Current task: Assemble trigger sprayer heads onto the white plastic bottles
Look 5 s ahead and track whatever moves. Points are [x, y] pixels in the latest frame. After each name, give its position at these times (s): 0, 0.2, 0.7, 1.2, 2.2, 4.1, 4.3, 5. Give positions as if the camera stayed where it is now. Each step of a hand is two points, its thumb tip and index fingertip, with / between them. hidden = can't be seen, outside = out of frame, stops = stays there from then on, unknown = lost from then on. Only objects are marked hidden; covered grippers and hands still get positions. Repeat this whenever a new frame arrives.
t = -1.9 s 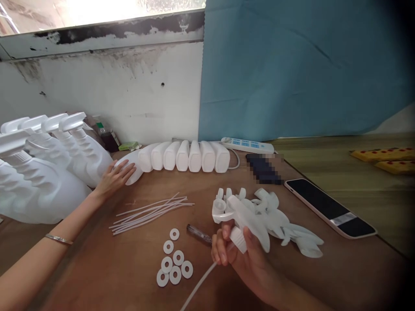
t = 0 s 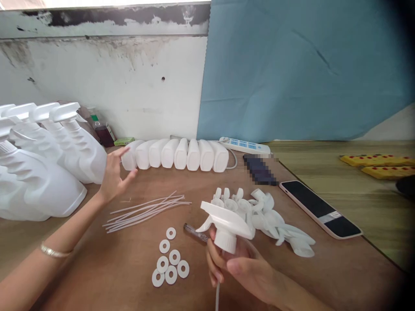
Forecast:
white trigger sprayer head: [226, 225] [206, 223] [164, 257] [141, 271] [93, 250] [170, 242] [172, 241] [173, 237]
thin white dip tube: [218, 292] [214, 294] outside hidden hidden hidden hidden hidden
clear-handled screwdriver: [199, 235] [199, 235] [199, 235] [199, 235] [199, 235] hidden [208, 273] [212, 253]
left hand: [138, 170]/[130, 150] [165, 222]/[174, 183] [179, 283]/[181, 266] [148, 307]/[149, 274] [58, 257]/[100, 243] [188, 222]/[191, 227] [189, 221]/[191, 226] [187, 216]/[184, 227]
right hand: [233, 259]/[215, 242] [207, 256]/[196, 251] [183, 273]/[185, 300] [151, 302]/outside [130, 205]/[124, 204] unknown

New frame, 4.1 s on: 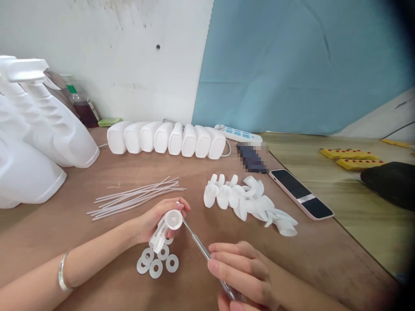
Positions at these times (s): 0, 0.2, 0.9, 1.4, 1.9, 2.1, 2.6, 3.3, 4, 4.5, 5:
white trigger sprayer head: [166, 227] [168, 227] [169, 223] [168, 223] [166, 234] [163, 231] [167, 209] [191, 191] [222, 220] stops
clear-handled screwdriver: hidden [209, 258] [215, 238] [217, 211] [210, 211] [208, 215] [203, 219] [209, 256] [219, 272] [219, 259] [199, 244]
white ring gasket: [174, 219] [177, 221] [178, 217] [178, 216] [178, 229] [175, 232] [168, 236] stops
left hand: [185, 207]/[187, 212] [185, 206]/[188, 211] [183, 202]/[179, 213] [185, 203]/[179, 211] [189, 214]/[182, 222] [183, 217]/[179, 226] [177, 204]/[174, 202] [201, 173]/[196, 180] [213, 224]/[211, 221] [205, 223]/[207, 214] [104, 157]/[89, 146]

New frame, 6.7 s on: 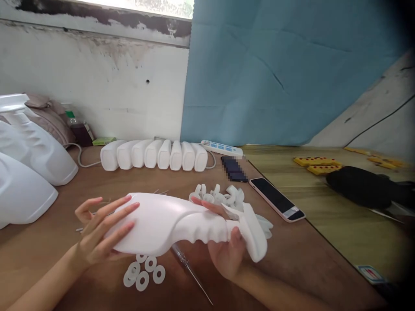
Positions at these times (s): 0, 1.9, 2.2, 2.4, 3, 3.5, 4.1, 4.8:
white plastic bottle: [162, 223] hidden [59, 159] [67, 156] [91, 159] stops
white trigger sprayer head: [250, 230] hidden hidden hidden hidden hidden [170, 273] [143, 253]
thin white dip tube: hidden [186, 224] [180, 226] [177, 226] [175, 229] [180, 219] [249, 211] [248, 255]
right hand: [238, 225]/[206, 205] outside outside/[204, 307] outside outside [182, 289]/[193, 297] [182, 257]/[187, 251] [169, 272]/[166, 274]

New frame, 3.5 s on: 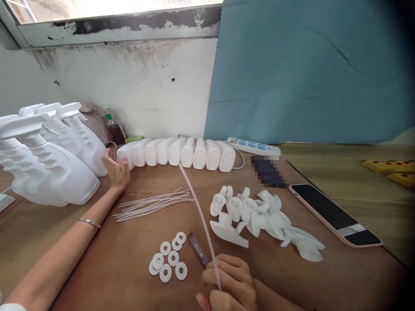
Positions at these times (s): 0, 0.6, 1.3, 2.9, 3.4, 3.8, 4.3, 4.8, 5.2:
clear-handled screwdriver: [201, 254] [201, 254] [201, 254] [201, 254] [196, 266] [201, 212] [183, 237] [190, 210] [203, 199]
white trigger sprayer head: hidden [198, 279] [170, 254] hidden [177, 209] [180, 209] [180, 205] stops
thin white dip tube: [204, 221] [292, 227] [292, 282] [141, 206] hidden hidden hidden hidden hidden
left hand: [126, 157]/[113, 149] [188, 274]/[203, 274] [186, 286]/[180, 260] unknown
right hand: [205, 295]/[216, 308] [206, 262]/[212, 257] [192, 275]/[189, 276] [129, 213]/[129, 210] [208, 269]/[197, 256] [207, 214]/[214, 218] [184, 246]/[182, 245] [202, 215]/[195, 229] [209, 201]/[207, 208]

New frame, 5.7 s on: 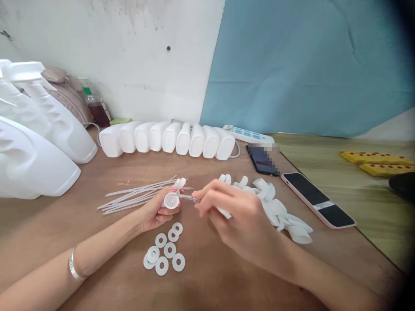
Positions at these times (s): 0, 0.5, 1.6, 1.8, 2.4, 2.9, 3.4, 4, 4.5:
clear-handled screwdriver: [197, 200] [186, 211] [198, 211] [194, 230] [212, 204] [198, 224] [199, 221] [214, 197] [212, 197]
white trigger sprayer head: [174, 196] [176, 194] [178, 199] [177, 194] [178, 206] [177, 196] [176, 192] [178, 200] [178, 205]
white ring gasket: [172, 200] [176, 198] [178, 204] [178, 197] [176, 211] [177, 200] [176, 194] [177, 204] [177, 210]
left hand: [179, 190]/[182, 195] [178, 186]/[184, 192] [182, 190]/[186, 197] [179, 185]/[183, 196] [187, 198]/[183, 205] [180, 188]/[184, 197] [179, 184]/[179, 199] [184, 191]/[180, 205] [187, 196]/[182, 205]
right hand: [212, 204]/[205, 220] [198, 240]/[191, 249] [213, 223]/[207, 244] [192, 239]/[186, 238] [222, 202]/[219, 213] [203, 236]/[195, 244] [201, 226]/[194, 240] [228, 201]/[224, 214] [218, 197]/[220, 210]

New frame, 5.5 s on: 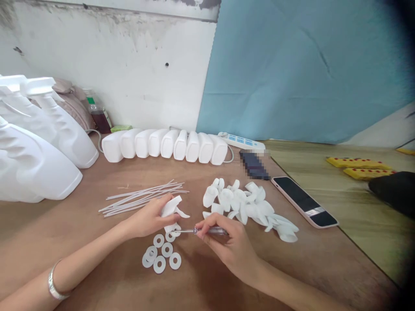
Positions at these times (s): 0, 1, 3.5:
clear-handled screwdriver: [202, 231] [205, 273] hidden
white trigger sprayer head: [172, 208] [202, 200] hidden
white ring gasket: [172, 228] [185, 233] hidden
white bottle with trigger sprayer: [73, 136] [73, 136] [166, 194]
left hand: [179, 215]/[178, 212] [207, 193]/[199, 192] unknown
right hand: [202, 231]/[204, 237] [208, 282]/[203, 254] [225, 288]/[201, 218]

